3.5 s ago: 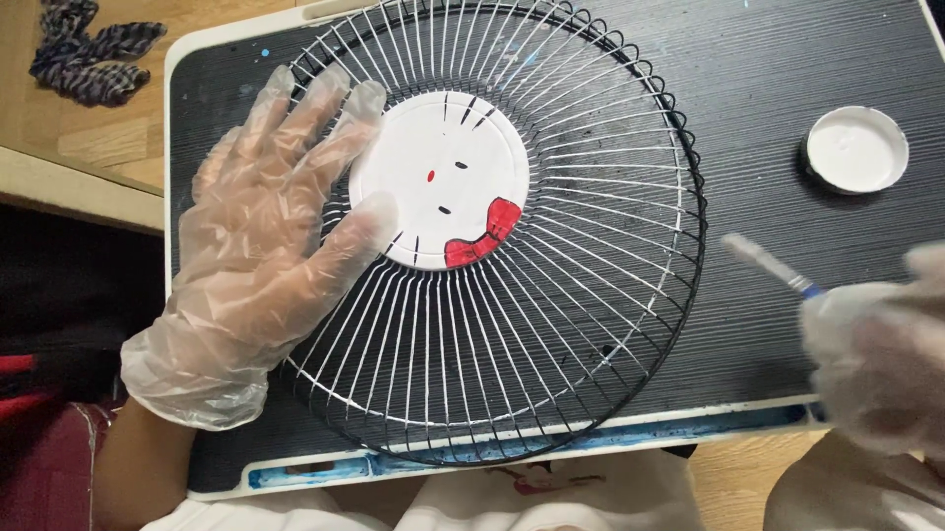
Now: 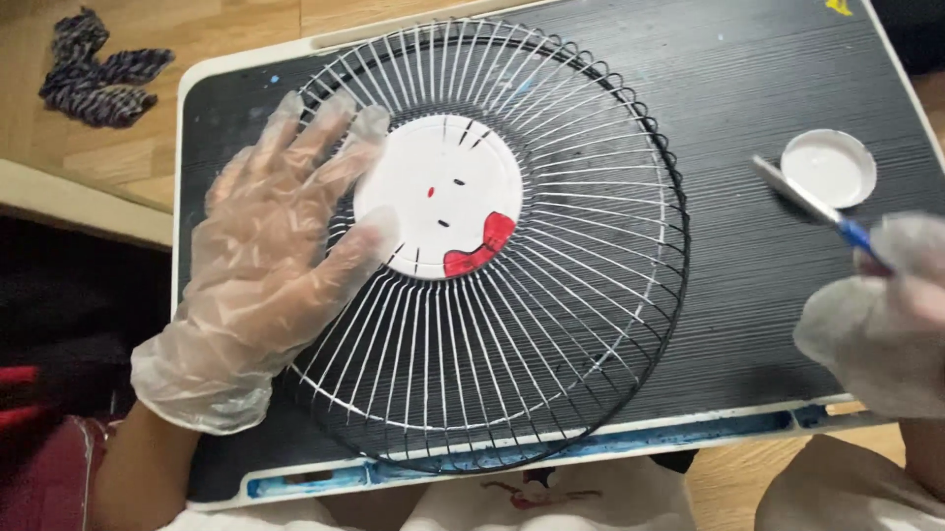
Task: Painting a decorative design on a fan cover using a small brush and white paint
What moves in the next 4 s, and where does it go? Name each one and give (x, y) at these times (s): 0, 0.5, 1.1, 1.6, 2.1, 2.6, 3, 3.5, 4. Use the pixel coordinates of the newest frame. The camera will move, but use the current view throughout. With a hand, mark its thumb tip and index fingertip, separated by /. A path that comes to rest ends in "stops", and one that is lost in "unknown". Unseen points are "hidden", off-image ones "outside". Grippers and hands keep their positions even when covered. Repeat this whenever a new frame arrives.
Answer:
small blue-handled paintbrush: (852, 233) (747, 336) (680, 302) (678, 289) (670, 275) (645, 262) (642, 255) (644, 257) (650, 262)
right hand: (863, 271)/(869, 261) (782, 391)/(771, 347) (713, 335)/(734, 319) (735, 314)/(725, 271) (750, 307)/(728, 273) (709, 297)/(705, 266) (705, 286)/(694, 256) (709, 297)/(706, 257) (710, 321)/(692, 250)

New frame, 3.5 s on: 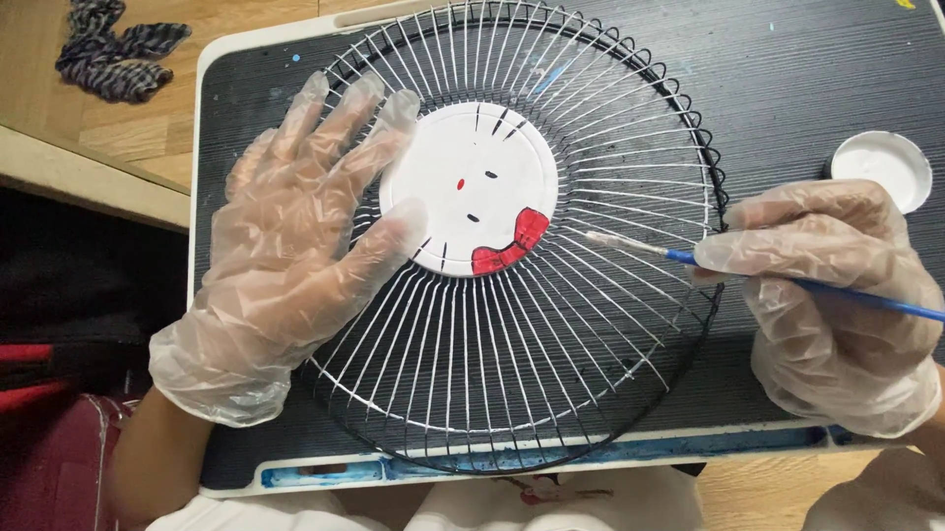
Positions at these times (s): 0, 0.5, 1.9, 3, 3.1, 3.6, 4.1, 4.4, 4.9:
small blue-handled paintbrush: (684, 257) (689, 263) (734, 292) (758, 305) (759, 305) (787, 300) (712, 287) (682, 286) (667, 291)
right hand: (754, 303)/(754, 260) (753, 329)/(737, 252) (793, 325)/(782, 297) (806, 325)/(797, 313) (810, 325)/(796, 314) (801, 354)/(804, 296) (766, 315)/(766, 292) (735, 328)/(732, 300) (724, 319)/(715, 297)

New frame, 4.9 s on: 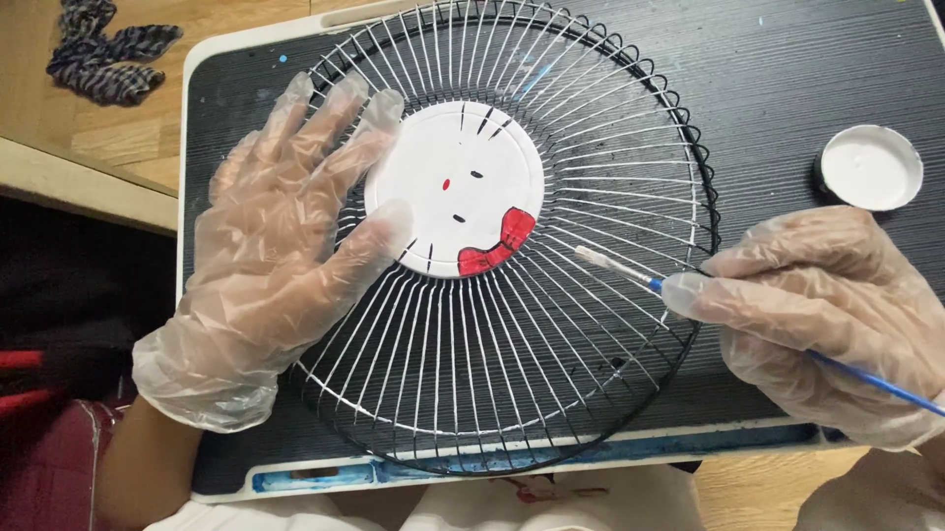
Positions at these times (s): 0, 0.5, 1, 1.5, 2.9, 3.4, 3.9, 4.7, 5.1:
small blue-handled paintbrush: (657, 286) (670, 287) (684, 292) (696, 300) (721, 313) (715, 322) (716, 322) (716, 322) (729, 317)
right hand: (715, 313)/(704, 291) (730, 321)/(708, 285) (744, 332)/(724, 307) (762, 334)/(737, 317) (821, 327)/(777, 310) (783, 378)/(763, 317) unknown

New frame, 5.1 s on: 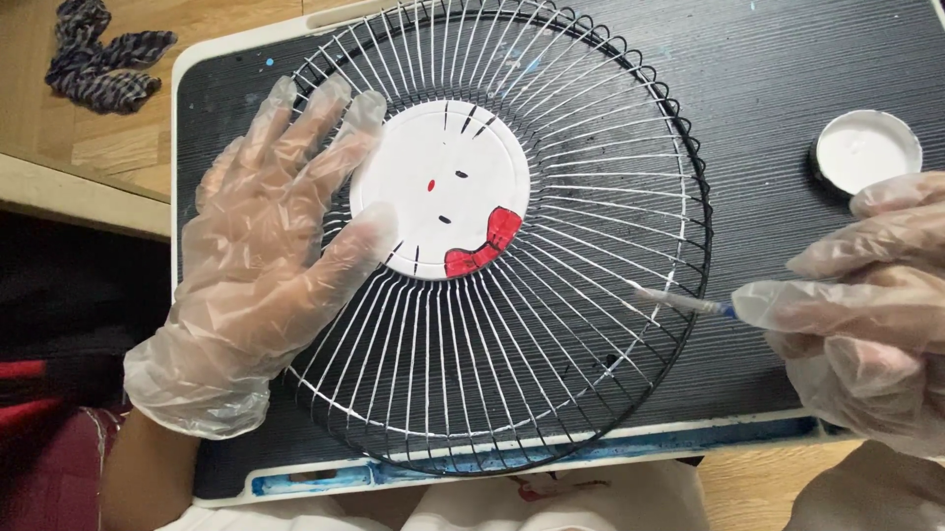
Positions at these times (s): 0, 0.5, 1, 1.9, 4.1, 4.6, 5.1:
small blue-handled paintbrush: (728, 310) (667, 343) (641, 319) (681, 337) (726, 264) (730, 282) (737, 312)
right hand: (802, 335)/(794, 283) (830, 283)/(782, 277) (710, 334)/(694, 310) (789, 372)/(720, 346) (796, 286)/(758, 280) (836, 286)/(798, 271) (852, 275)/(848, 324)

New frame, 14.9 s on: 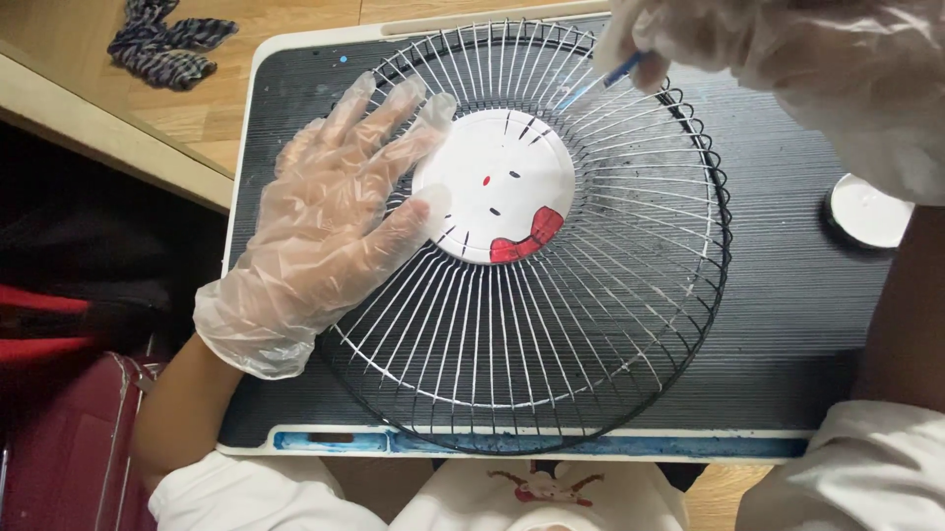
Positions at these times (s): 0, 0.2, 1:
small blue-handled paintbrush: hidden (670, 70) (699, 237)

